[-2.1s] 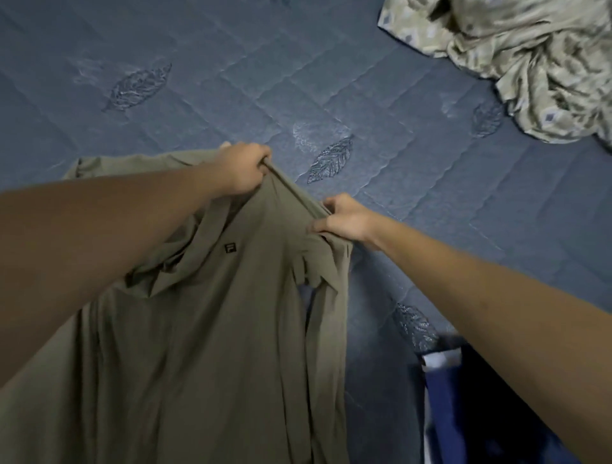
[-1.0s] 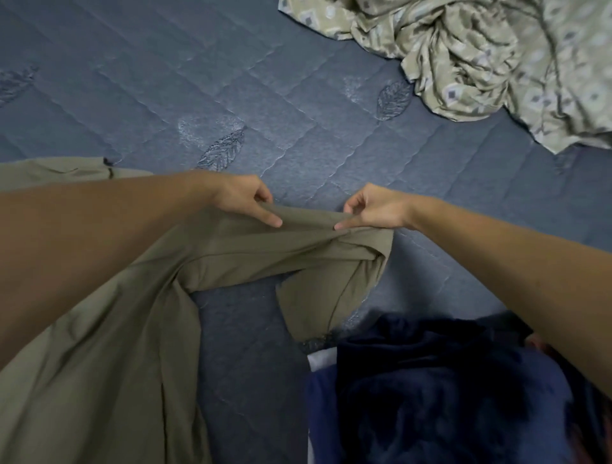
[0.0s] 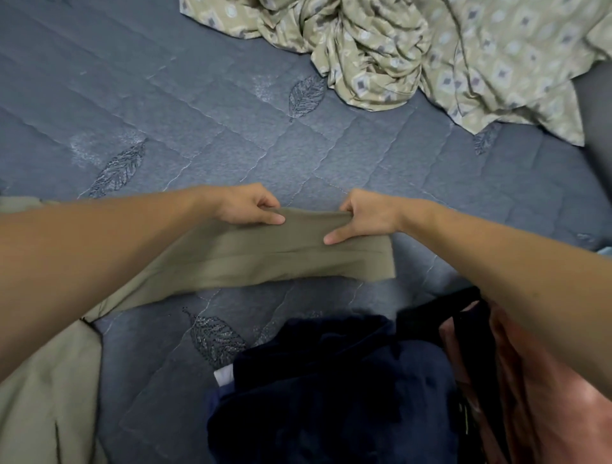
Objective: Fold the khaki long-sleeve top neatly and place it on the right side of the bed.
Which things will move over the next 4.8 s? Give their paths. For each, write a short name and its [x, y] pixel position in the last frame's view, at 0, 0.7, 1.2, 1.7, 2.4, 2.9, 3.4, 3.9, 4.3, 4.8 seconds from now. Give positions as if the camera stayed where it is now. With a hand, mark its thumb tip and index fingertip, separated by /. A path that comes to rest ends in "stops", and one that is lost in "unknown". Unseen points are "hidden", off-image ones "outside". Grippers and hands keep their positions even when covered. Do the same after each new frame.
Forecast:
khaki long-sleeve top: [163, 277] [109, 249] outside outside outside outside outside outside outside outside
left hand: [283, 220]/[271, 228] [274, 218]/[281, 203] [177, 279]/[178, 240] outside outside outside outside outside outside outside
right hand: [324, 241]/[342, 238] [382, 239]/[379, 207] [232, 266]/[234, 226] outside outside outside outside outside outside outside

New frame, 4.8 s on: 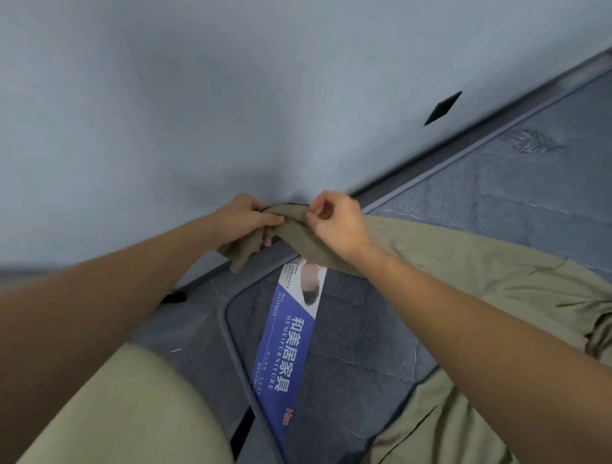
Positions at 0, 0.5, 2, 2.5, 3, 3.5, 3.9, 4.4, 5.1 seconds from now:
khaki long-sleeve top: [497, 282] [562, 361] outside outside outside outside outside outside outside
left hand: [281, 221]/[273, 234] [332, 245]/[348, 237] outside outside outside outside outside outside outside
right hand: [312, 216]/[313, 211] [331, 260]/[340, 228] outside outside outside outside outside outside outside

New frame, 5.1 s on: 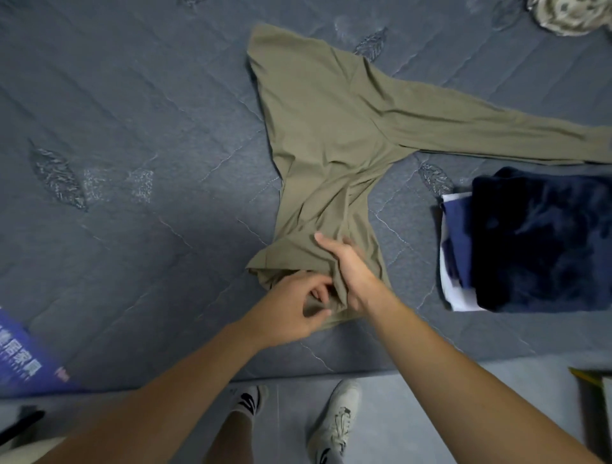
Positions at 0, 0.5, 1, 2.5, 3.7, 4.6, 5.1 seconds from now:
khaki long-sleeve top: [325, 158] [342, 176] [343, 178] [325, 181] [421, 120] [458, 117] [381, 132]
left hand: [329, 310]/[334, 291] [316, 320]/[297, 260] [283, 296]/[286, 292] [340, 270]/[337, 236] [536, 143]/[533, 107] outside/[571, 106] [524, 131]/[510, 120]
right hand: [313, 236]/[315, 241] [376, 267]/[373, 280] [351, 271]/[355, 259] [347, 248]/[347, 220] [569, 143]/[574, 130] [581, 87]/[563, 116] [525, 108]/[517, 119]

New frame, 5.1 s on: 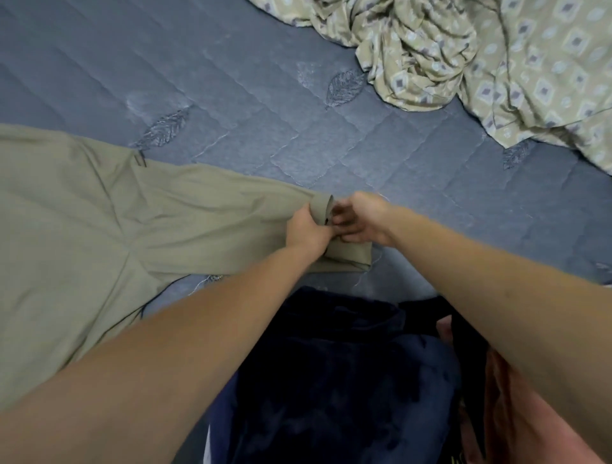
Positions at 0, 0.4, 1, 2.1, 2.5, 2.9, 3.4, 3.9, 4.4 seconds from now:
khaki long-sleeve top: [110, 249] [86, 245] [82, 259] [51, 303] [57, 319] [33, 335] [2, 411] outside outside
left hand: [341, 230]/[327, 215] [300, 232]/[286, 219] [258, 269]/[251, 223] outside [15, 264]/[26, 224] outside outside outside outside
right hand: [336, 203]/[331, 215] [320, 215]/[315, 205] [279, 230]/[285, 193] [96, 226]/[101, 194] [73, 252]/[80, 218] [85, 435]/[91, 383] outside outside outside

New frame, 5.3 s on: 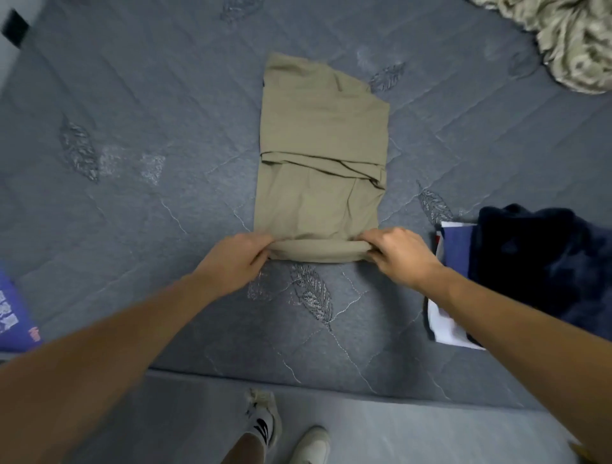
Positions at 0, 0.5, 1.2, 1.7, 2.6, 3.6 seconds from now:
khaki long-sleeve top: [322, 167] [316, 122] [320, 122] [343, 118] outside outside
left hand: [264, 252]/[270, 247] [277, 73]/[275, 66] [288, 86]/[279, 94] [309, 80]/[304, 79] outside outside
right hand: [367, 253]/[357, 242] [366, 89]/[365, 81] [358, 99]/[370, 114] [383, 97]/[387, 96] outside outside

